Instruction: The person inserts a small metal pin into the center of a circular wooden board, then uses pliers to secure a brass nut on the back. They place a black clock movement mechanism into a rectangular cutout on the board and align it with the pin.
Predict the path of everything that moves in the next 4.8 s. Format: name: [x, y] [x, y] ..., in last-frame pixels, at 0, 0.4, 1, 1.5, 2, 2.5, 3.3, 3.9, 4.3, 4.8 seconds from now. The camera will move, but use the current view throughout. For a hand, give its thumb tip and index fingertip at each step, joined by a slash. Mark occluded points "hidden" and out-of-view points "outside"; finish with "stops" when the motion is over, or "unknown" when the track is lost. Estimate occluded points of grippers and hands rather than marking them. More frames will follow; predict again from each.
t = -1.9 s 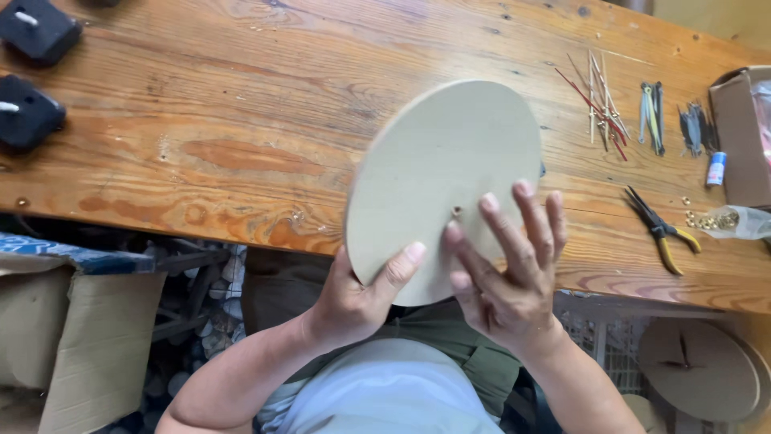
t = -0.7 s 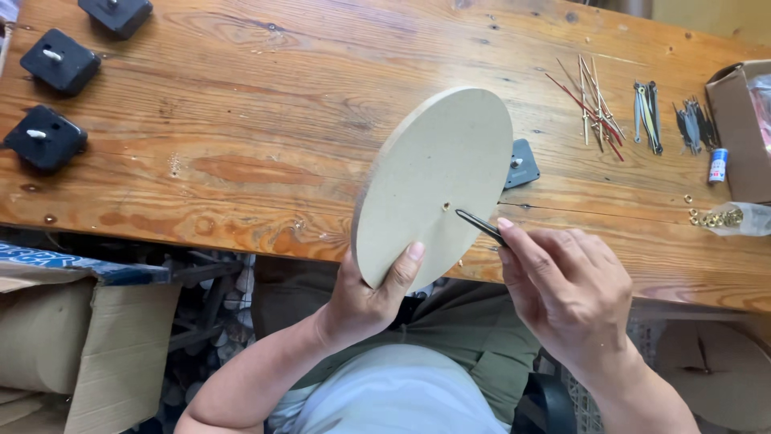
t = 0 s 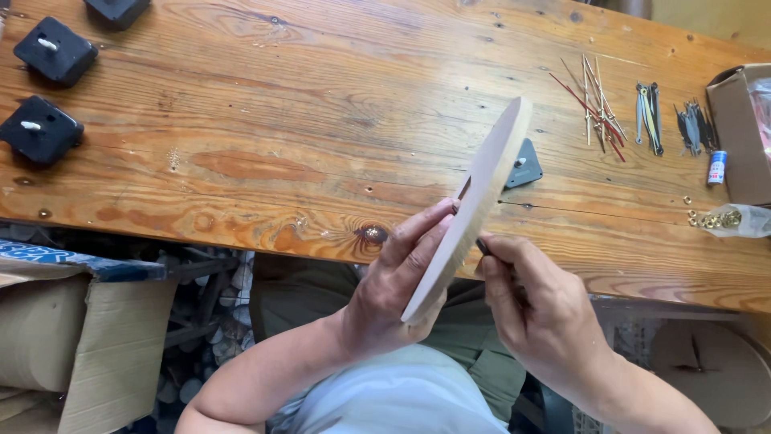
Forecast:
round wooden board: [467, 210] [455, 209] [455, 205] [436, 185] [439, 195] [448, 208] [446, 197] [436, 187] [438, 184] [451, 194]
yellow-handled needle-nose pliers: [485, 246] [484, 251] [481, 252] [542, 252] [526, 220] [528, 225] [483, 258] [484, 270] [628, 213] [631, 221]
small brass nut: [455, 205] [453, 204] [450, 202] [447, 201] [451, 211] [455, 228] [459, 217] [450, 202] [446, 196] [459, 209]
left hand: [442, 272]/[451, 224] [437, 276]/[442, 226] [438, 272]/[441, 245] [418, 254]/[414, 234] [404, 243]/[414, 214] [405, 251]/[418, 222] [421, 258]/[423, 242] [417, 252]/[415, 222] [405, 230]/[407, 198] [417, 244]/[425, 209]
right hand: [491, 269]/[485, 245] [482, 268]/[477, 246] [481, 261]/[480, 276] [555, 248]/[531, 262] [528, 228]/[508, 208] [553, 228]/[503, 216] [486, 274]/[478, 260] [497, 278]/[472, 266] [626, 213]/[633, 203] [515, 251]/[517, 228]

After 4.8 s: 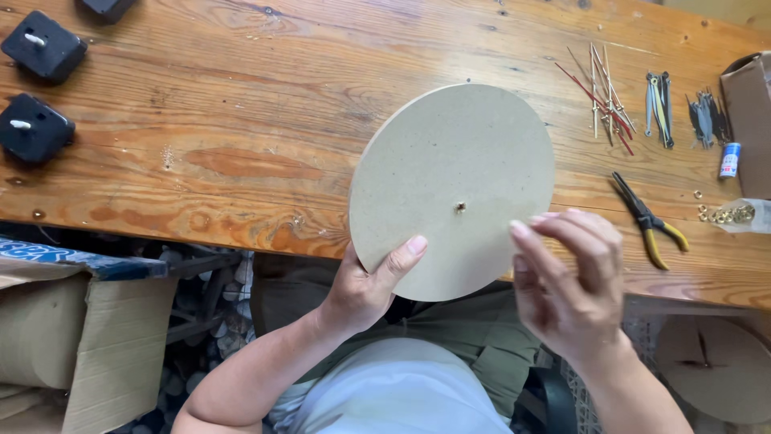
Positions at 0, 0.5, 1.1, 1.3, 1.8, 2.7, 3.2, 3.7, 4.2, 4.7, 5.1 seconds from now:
round wooden board: [452, 192] [451, 192] [457, 199] [456, 200] [452, 198] [455, 194] [455, 196] [459, 203] [456, 202] [458, 206] [452, 203]
small brass nut: [460, 207] [458, 208] [464, 215] [462, 216] [463, 214] [464, 212] [464, 216] [469, 222] [468, 221] [468, 221] [462, 218]
left hand: [417, 244]/[425, 208] [416, 245]/[429, 221] [422, 250]/[435, 226] [423, 252]/[437, 224] [422, 254]/[434, 227] [424, 247]/[433, 227] [424, 253]/[441, 232] [426, 260]/[438, 230] [423, 255]/[437, 228] [424, 257]/[435, 233] [420, 251]/[436, 225]
right hand: [518, 250]/[520, 227] [495, 231]/[476, 210] [508, 239]/[479, 220] [482, 236]/[466, 217] [483, 241]/[461, 222] [482, 225]/[571, 148] [460, 237]/[551, 151] [480, 223]/[554, 154] [473, 215]/[535, 156] [505, 199]/[539, 156] [456, 238]/[532, 153]

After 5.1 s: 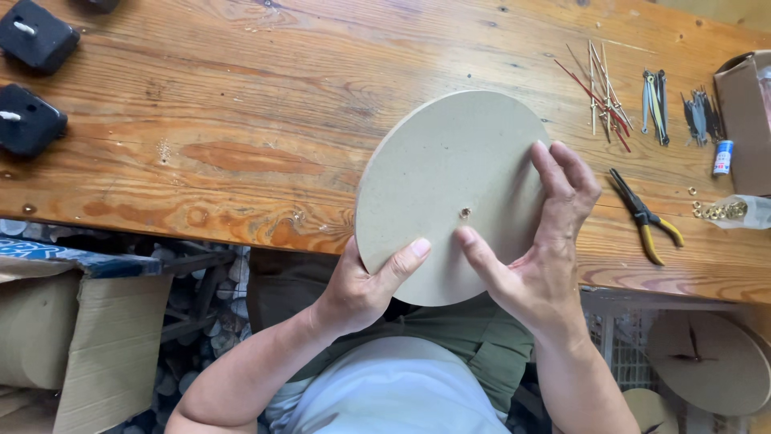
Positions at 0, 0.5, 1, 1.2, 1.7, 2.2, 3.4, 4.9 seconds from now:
round wooden board: [455, 198] [458, 198] [455, 194] [458, 199] [461, 200] [461, 197] [461, 198] [400, 143]
small brass nut: [465, 213] [465, 213] [465, 213] [469, 218] [472, 219] [470, 218] [473, 218] [403, 152]
left hand: [423, 246]/[438, 220] [429, 250]/[440, 219] [422, 249]/[433, 242] [424, 254]/[438, 231] [426, 258]/[439, 236] [430, 261]/[430, 247] [427, 258]/[425, 253] [352, 177]/[345, 159]
right hand: [459, 233]/[537, 148] [475, 212]/[546, 145] [496, 235]/[505, 228] [475, 233]/[472, 224] [479, 243]/[468, 232] [478, 232]/[470, 224] [491, 237]/[478, 226] [539, 183]/[566, 135]

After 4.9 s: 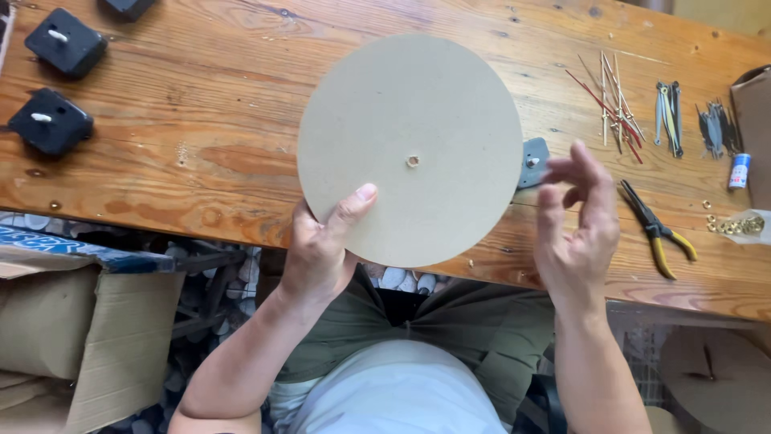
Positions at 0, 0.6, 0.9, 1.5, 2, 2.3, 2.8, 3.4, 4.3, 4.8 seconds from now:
round wooden board: [410, 151] [413, 189] [408, 172] [423, 187] [392, 157] [388, 139] [411, 148] [430, 167] [448, 181] [441, 180]
black square clock movement: [532, 163] [532, 163] [532, 163] [532, 163] [532, 163] [532, 163] [519, 187] [468, 195] [461, 196] [454, 194]
left hand: [362, 183]/[355, 166] [378, 257]/[387, 219] [376, 226]/[377, 196] [393, 243]/[408, 207] [379, 231]/[392, 219] [377, 216]/[379, 202] [381, 197]/[394, 189] [406, 219]/[411, 221] [418, 237]/[423, 240] [413, 229]/[430, 220]
right hand: [546, 193]/[575, 145] [469, 259]/[458, 242] [489, 259]/[464, 229] [466, 227]/[434, 198] [537, 191]/[595, 139] [503, 189]/[570, 136] [506, 224]/[566, 166] [448, 226]/[509, 141] [430, 229]/[490, 165] [447, 224]/[477, 163]

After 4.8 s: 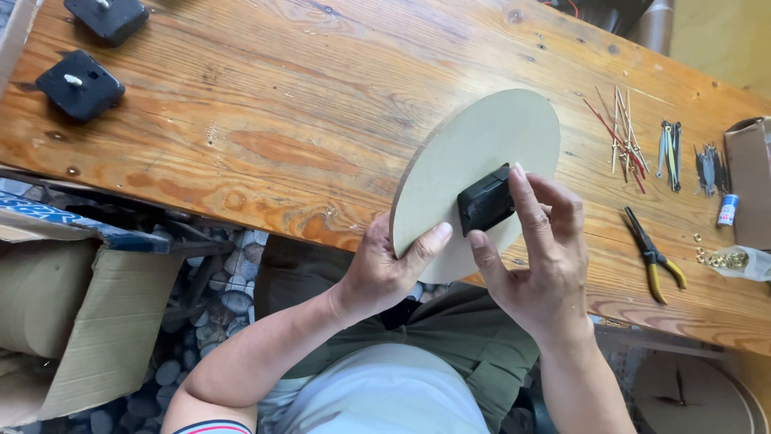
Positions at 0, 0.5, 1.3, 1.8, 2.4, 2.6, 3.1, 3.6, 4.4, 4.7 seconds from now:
round wooden board: [476, 187] [478, 191] [477, 198] [466, 195] [466, 198] [462, 193] [464, 206] [461, 215] [477, 216] [492, 209]
black square clock movement: [488, 201] [488, 205] [491, 208] [482, 204] [483, 206] [485, 207] [474, 223] [467, 235] [486, 231] [494, 232]
left hand: [445, 231]/[460, 224] [448, 240]/[445, 245] [450, 244]/[442, 249] [437, 232]/[442, 231] [439, 239]/[445, 237] [433, 233]/[437, 241] [431, 233]/[442, 242] [428, 232]/[455, 229] [434, 230]/[453, 235] [439, 236]/[420, 255]
right hand: [475, 230]/[515, 174] [470, 236]/[515, 180] [469, 237]/[531, 182] [464, 232]/[515, 178] [466, 230]/[513, 177] [466, 235]/[516, 180] [467, 249]/[493, 198] [477, 259]/[476, 213] [500, 254]/[601, 166] [506, 243]/[613, 158]

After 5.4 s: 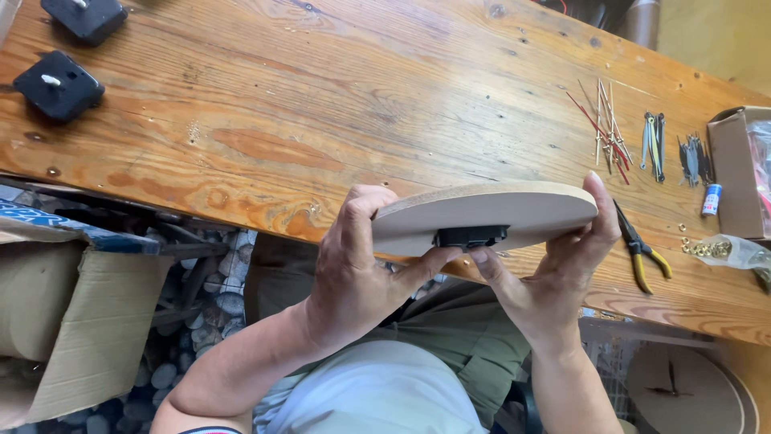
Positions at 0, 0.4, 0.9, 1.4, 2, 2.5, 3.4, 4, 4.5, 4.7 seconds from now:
round wooden board: [482, 217] [480, 207] [474, 167] [481, 178] [458, 207] [469, 208] [489, 191] [487, 189] [489, 185] [489, 183]
black square clock movement: [471, 236] [467, 225] [466, 197] [469, 202] hidden hidden hidden hidden hidden hidden
small brass nut: hidden hidden hidden hidden [457, 184] [469, 186] [492, 184] stops
left hand: [454, 252]/[391, 201] [453, 234]/[392, 189] [448, 197]/[381, 142] [452, 215]/[383, 148] [374, 201]/[361, 206] [423, 215]/[387, 202] [438, 210]/[475, 202] [431, 245]/[463, 200] [465, 213]/[482, 186] [468, 207]/[482, 185]
right hand: [478, 251]/[590, 189] [477, 235]/[579, 184] [484, 221]/[616, 127] [469, 226]/[612, 142] [520, 258]/[556, 207] [541, 246]/[549, 211] [549, 228]/[541, 212] [545, 232]/[533, 212] [519, 223]/[502, 199] [517, 212]/[495, 194]

